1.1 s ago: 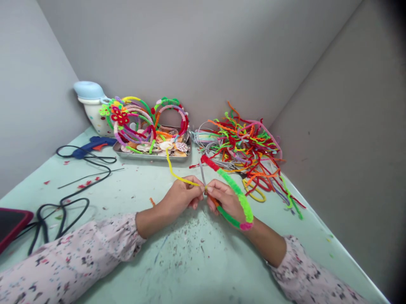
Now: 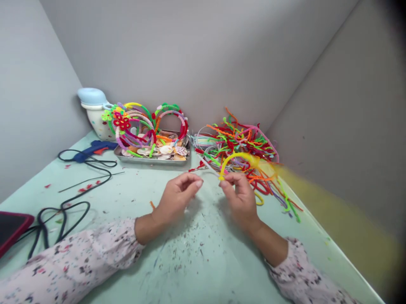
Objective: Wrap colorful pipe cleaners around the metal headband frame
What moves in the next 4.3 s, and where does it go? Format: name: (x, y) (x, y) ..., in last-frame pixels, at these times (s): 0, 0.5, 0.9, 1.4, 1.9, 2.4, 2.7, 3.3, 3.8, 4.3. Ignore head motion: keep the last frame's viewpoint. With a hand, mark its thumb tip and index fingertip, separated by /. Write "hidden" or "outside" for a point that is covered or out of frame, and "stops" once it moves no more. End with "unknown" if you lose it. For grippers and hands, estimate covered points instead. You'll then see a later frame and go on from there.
headband wrapped in red, green and pink pipe cleaners: (213, 169) (208, 175) (208, 176) (208, 176) (215, 172) (213, 173) (213, 174) (212, 176) (210, 179) (210, 187)
yellow pipe cleaner: (251, 160) (169, 176) (165, 176) (160, 169) (167, 161) (161, 166) (162, 181) (162, 215) (184, 233) (173, 227)
left hand: (200, 181)/(200, 182) (205, 190)/(201, 198) (204, 187)/(201, 194) (204, 185)/(203, 193) (199, 183)/(201, 177) (203, 188)/(205, 188) (205, 189)/(205, 189) (205, 189)/(207, 188) (205, 190)/(209, 187) (202, 184)/(206, 183)
right hand: (225, 181)/(225, 179) (209, 193)/(209, 192) (210, 193)/(210, 192) (212, 192)/(210, 192) (212, 190)/(211, 191) (211, 192)/(210, 192) (212, 192)/(211, 192) (213, 191)/(211, 190) (214, 191)/(212, 189) (218, 188)/(216, 183)

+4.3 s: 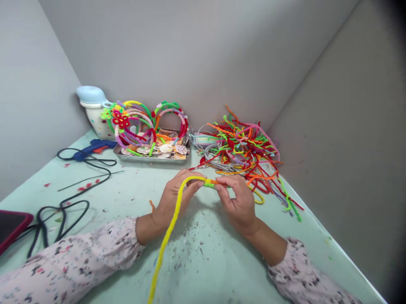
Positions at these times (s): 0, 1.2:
headband wrapped in red, green and pink pipe cleaners: (210, 185) (210, 205)
yellow pipe cleaner: (172, 225) (189, 224)

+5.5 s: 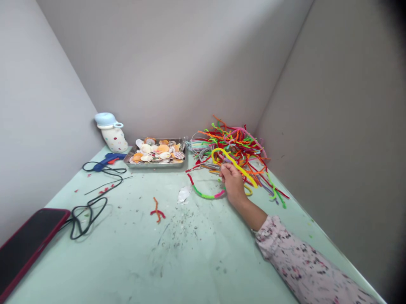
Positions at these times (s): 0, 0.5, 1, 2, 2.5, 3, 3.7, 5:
headband wrapped in red, green and pink pipe cleaners: (211, 198) (210, 199) (213, 205) (206, 212) (205, 217) (207, 220) (209, 221) (209, 223)
yellow pipe cleaner: (231, 160) (230, 160) (241, 141) (222, 167) (224, 186) (234, 177) (222, 208) (228, 207)
right hand: (223, 166)/(221, 169) (222, 167)/(220, 170) (217, 167)/(215, 171) (207, 176)/(205, 177) (206, 177)/(206, 182) (207, 179)/(206, 184) (206, 180)/(206, 185) (205, 182)/(206, 185)

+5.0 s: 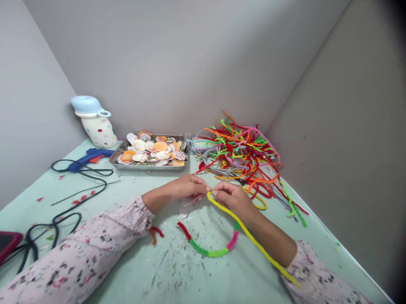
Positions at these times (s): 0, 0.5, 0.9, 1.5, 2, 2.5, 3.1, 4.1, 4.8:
headband wrapped in red, green and pink pipe cleaners: (220, 253) (220, 256) (222, 257) (223, 257) (224, 256) (223, 256) (222, 253) (222, 253) (220, 244)
yellow pipe cleaner: (245, 230) (230, 237) (232, 241) (236, 245) (244, 250) (241, 249) (237, 244) (236, 243) (234, 234)
left hand: (210, 190)/(202, 198) (211, 192)/(203, 199) (212, 192)/(201, 199) (210, 194)/(203, 200) (207, 196)/(204, 199) (205, 198)/(205, 200) (205, 196)/(205, 198) (203, 194)/(202, 197) (206, 191)/(205, 194)
right hand: (213, 192)/(214, 196) (213, 193)/(213, 196) (213, 193)/(213, 198) (214, 194)/(214, 199) (214, 194)/(213, 197) (214, 195)/(212, 198) (214, 194)/(212, 197) (214, 193)/(213, 197) (218, 183)/(212, 188)

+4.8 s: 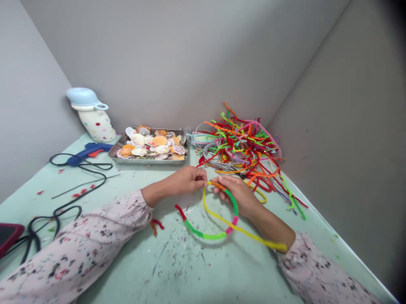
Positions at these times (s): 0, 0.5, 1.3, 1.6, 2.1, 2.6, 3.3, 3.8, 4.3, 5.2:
headband wrapped in red, green and pink pipe cleaners: (220, 236) (227, 222) (244, 207) (245, 206) (245, 204) (246, 202) (234, 211) (219, 217) (207, 230) (222, 226)
yellow pipe cleaner: (233, 226) (241, 208) (254, 199) (257, 199) (262, 199) (199, 210) (224, 226) (218, 225) (217, 224) (219, 229)
left hand: (207, 185)/(205, 188) (209, 183)/(206, 187) (206, 167)/(213, 175) (217, 179)/(220, 181) (219, 182)/(221, 184) (210, 197)/(215, 191) (219, 177)/(214, 177) (213, 177)/(210, 177) (211, 181)/(209, 182) (211, 182)/(210, 185)
right hand: (218, 178)/(212, 182) (213, 183)/(211, 179) (223, 174)/(221, 180) (225, 172)/(223, 178) (227, 170)/(225, 176) (230, 169)/(227, 176) (221, 175)/(218, 179) (218, 182)/(215, 172) (216, 179)/(214, 179) (215, 180)/(217, 187)

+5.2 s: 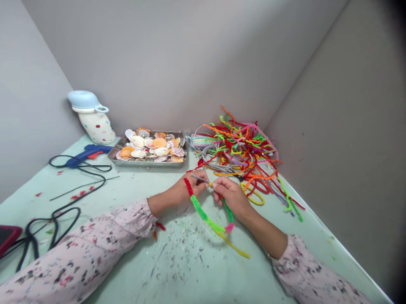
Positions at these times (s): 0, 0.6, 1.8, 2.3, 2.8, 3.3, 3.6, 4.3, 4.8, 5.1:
headband wrapped in red, green and pink pipe cleaners: (219, 229) (229, 225) (225, 179) (226, 187) (226, 185) (226, 188) (227, 188) (227, 186) stops
yellow pipe cleaner: (217, 232) (213, 228) (230, 164) (228, 169) (223, 167) (222, 169) (222, 168) (220, 162) (218, 153) (216, 148)
left hand: (209, 185)/(209, 188) (210, 186)/(209, 190) (223, 181)/(223, 185) (214, 179)/(213, 187) (207, 175)/(215, 182) (214, 189)/(215, 190) (216, 188)/(215, 189) (217, 185)/(215, 187) (218, 182)/(219, 183) (218, 182)/(217, 183)
right hand: (213, 184)/(215, 190) (214, 184)/(216, 191) (230, 185)/(231, 181) (223, 191)/(223, 185) (229, 190)/(225, 187) (225, 192)/(223, 187) (224, 193)/(223, 187) (225, 189)/(223, 185) stops

